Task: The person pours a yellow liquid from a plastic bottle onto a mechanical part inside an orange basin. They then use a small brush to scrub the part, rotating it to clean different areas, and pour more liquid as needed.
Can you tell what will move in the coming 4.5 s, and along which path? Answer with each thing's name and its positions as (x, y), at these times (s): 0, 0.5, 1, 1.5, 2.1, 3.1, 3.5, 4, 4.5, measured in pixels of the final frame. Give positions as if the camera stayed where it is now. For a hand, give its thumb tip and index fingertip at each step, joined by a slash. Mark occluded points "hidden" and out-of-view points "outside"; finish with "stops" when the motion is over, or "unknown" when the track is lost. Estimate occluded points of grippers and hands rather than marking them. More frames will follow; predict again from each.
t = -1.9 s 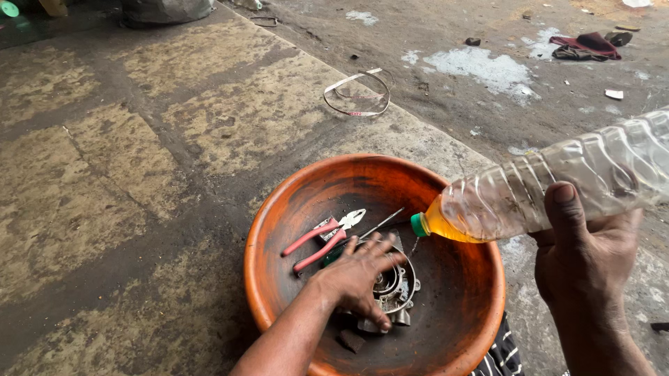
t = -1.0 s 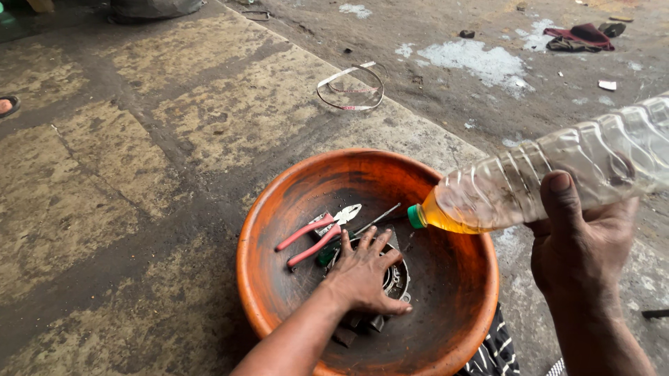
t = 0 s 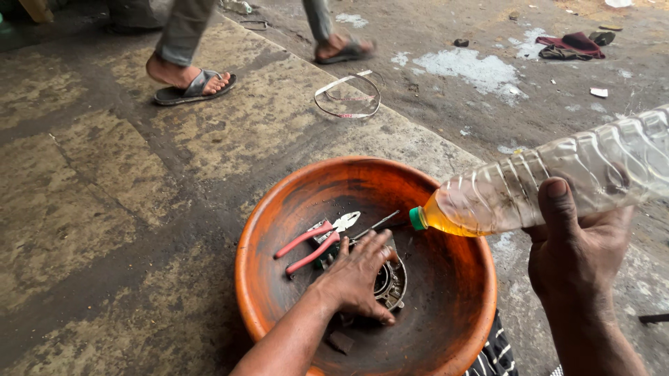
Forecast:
clear plastic bottle with green cap: (551, 180) (547, 178) (545, 177) (530, 179) (533, 177) (529, 179) (518, 183) (513, 186) (511, 182)
left hand: (392, 327)/(393, 247) (378, 331)/(391, 249) (387, 319)/(364, 239) (378, 307)/(368, 244) (396, 296)/(372, 242) (368, 267)/(370, 245) (357, 267)/(350, 262) (359, 279)/(346, 269) (358, 263)/(363, 253)
right hand: (558, 189)/(595, 166) (551, 190)/(593, 168) (556, 188)/(608, 166) (544, 198)/(569, 191) (549, 190)/(592, 159) (545, 190)/(577, 178) (538, 197)/(562, 181) (531, 197)/(560, 171) (520, 196)/(569, 163)

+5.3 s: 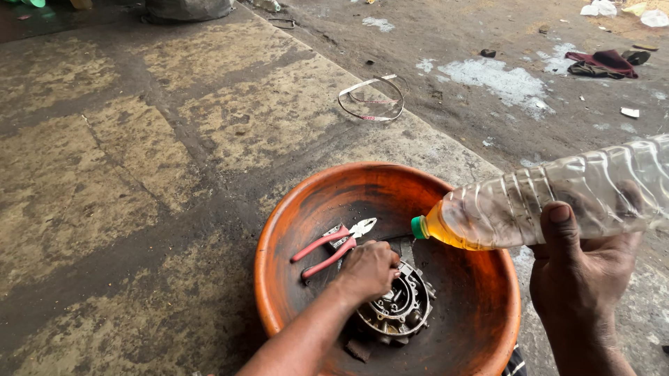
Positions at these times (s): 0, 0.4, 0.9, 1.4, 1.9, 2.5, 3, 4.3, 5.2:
clear plastic bottle with green cap: (551, 198) (553, 195) (561, 197) (562, 196) (555, 194) (547, 193) (571, 197) (600, 259) (596, 261)
round metal engine part: (395, 299) (394, 297) (391, 296) (403, 284) (405, 282) (405, 282) (405, 282) (408, 311) (371, 258)
left hand: (397, 275)/(392, 271) (396, 283)/(411, 266) (387, 276)/(381, 254) (391, 282)/(412, 260) (392, 307)/(397, 295) (391, 311)/(392, 296) (396, 310)/(392, 261) (393, 296)/(370, 251) (347, 223)/(335, 246)
right hand: (552, 211)/(615, 187) (559, 207)/(602, 194) (578, 213)/(616, 171) (582, 210)/(622, 170) (574, 212)/(614, 167) (561, 215)/(603, 171) (586, 201)/(609, 183) (604, 274)/(574, 272) (414, 273)/(430, 277)

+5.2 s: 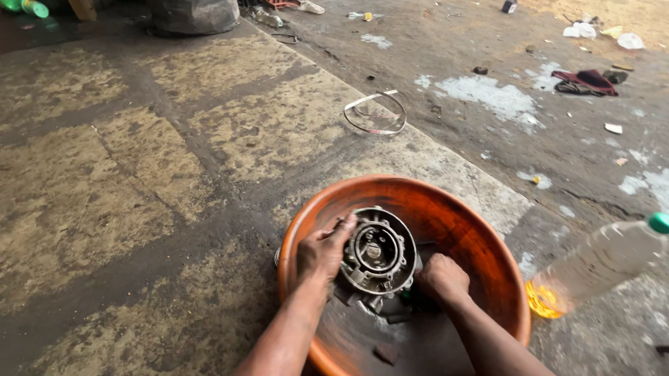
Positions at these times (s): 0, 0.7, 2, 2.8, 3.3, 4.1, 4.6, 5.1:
round metal engine part: (376, 254) (380, 271) (383, 283) (382, 289) (386, 296) (409, 296) stops
small flat metal-handled brush: hidden (420, 263) (402, 272) (399, 271) (403, 275) (427, 274) (419, 250) (418, 256)
left hand: (353, 221)/(341, 244) (378, 238)/(356, 245) (370, 247)/(352, 255) (374, 252)/(355, 247) (376, 254)/(344, 268) (380, 271)/(374, 293) (382, 260)/(362, 282) (379, 258)/(359, 284)
right hand: (414, 269)/(429, 272) (413, 281)/(395, 272) (400, 281)/(393, 268) (403, 280)/(396, 269) (404, 277)/(402, 275) (421, 277)/(429, 269) (411, 253)/(415, 246) (410, 266)/(407, 257)

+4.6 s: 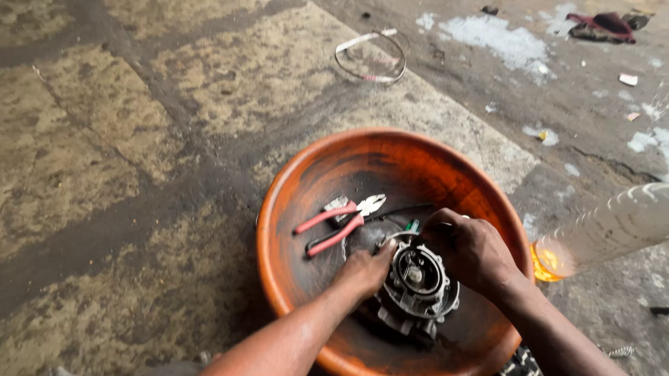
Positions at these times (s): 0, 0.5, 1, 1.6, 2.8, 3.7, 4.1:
round metal engine part: (417, 282) (415, 278) (415, 275) (416, 276) (403, 275) (400, 282) (396, 277)
small flat metal-handled brush: (439, 232) (438, 239) (434, 241) (431, 239) (420, 248) (419, 247) (412, 250)
left hand: (393, 239)/(367, 261) (388, 237)/(363, 262) (389, 235)/(363, 259) (391, 236)/(362, 257) (384, 222)/(368, 247) (397, 223)/(370, 240) (394, 222)/(374, 231)
right hand: (430, 235)/(434, 227) (429, 250)/(425, 239) (437, 250)/(432, 236) (434, 246)/(433, 234) (428, 266)/(405, 251) (428, 271)/(404, 257) (425, 276)/(396, 264)

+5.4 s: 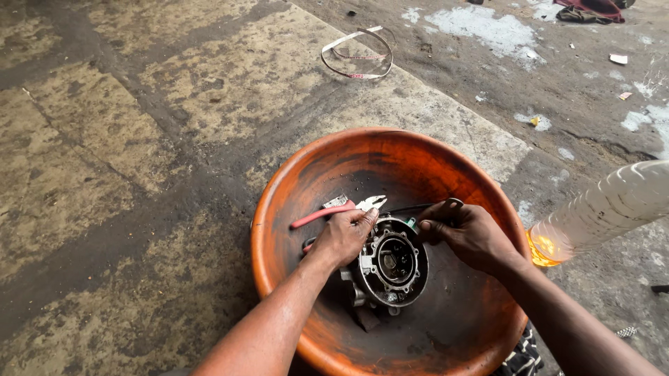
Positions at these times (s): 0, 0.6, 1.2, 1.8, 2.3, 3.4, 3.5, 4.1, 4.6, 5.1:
round metal engine part: (389, 264) (389, 268) (387, 264) (386, 266) (384, 264) (383, 273) stops
small flat metal-handled brush: (441, 213) (410, 254) (417, 231) (411, 251) (415, 245) (425, 244) (428, 245) (418, 251) (402, 268) (426, 221)
right hand: (423, 226)/(419, 225) (411, 257)/(392, 247) (401, 243)/(394, 233) (404, 265)/(388, 246) (417, 255)/(399, 238) (410, 252)/(405, 243) (411, 254)/(403, 245) (410, 264)/(386, 247) (402, 281)/(378, 269) (409, 243)/(406, 233)

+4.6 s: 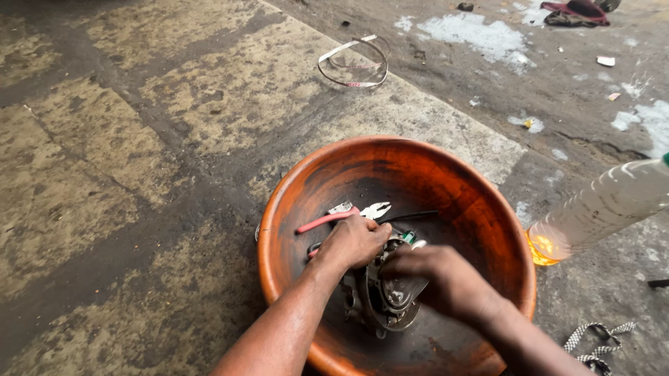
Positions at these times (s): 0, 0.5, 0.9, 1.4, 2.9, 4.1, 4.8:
round metal engine part: (389, 284) (388, 280) (386, 281) (384, 281) (387, 276) (384, 254) (387, 252)
small flat metal-handled brush: (408, 274) (430, 227) (432, 247) (426, 250) (439, 245) (431, 249) (428, 260)
left hand: (389, 226)/(379, 232) (384, 225)/(375, 235) (383, 226)/(374, 232) (383, 226)/(375, 233) (379, 218)/(372, 234) (373, 203)/(370, 225) (376, 199)/(372, 215)
right hand: (409, 287)/(385, 276) (414, 249)/(411, 238) (410, 256)/(403, 248) (410, 255)/(403, 248) (417, 257)/(417, 251) (423, 244)/(418, 246) (419, 253)/(417, 248)

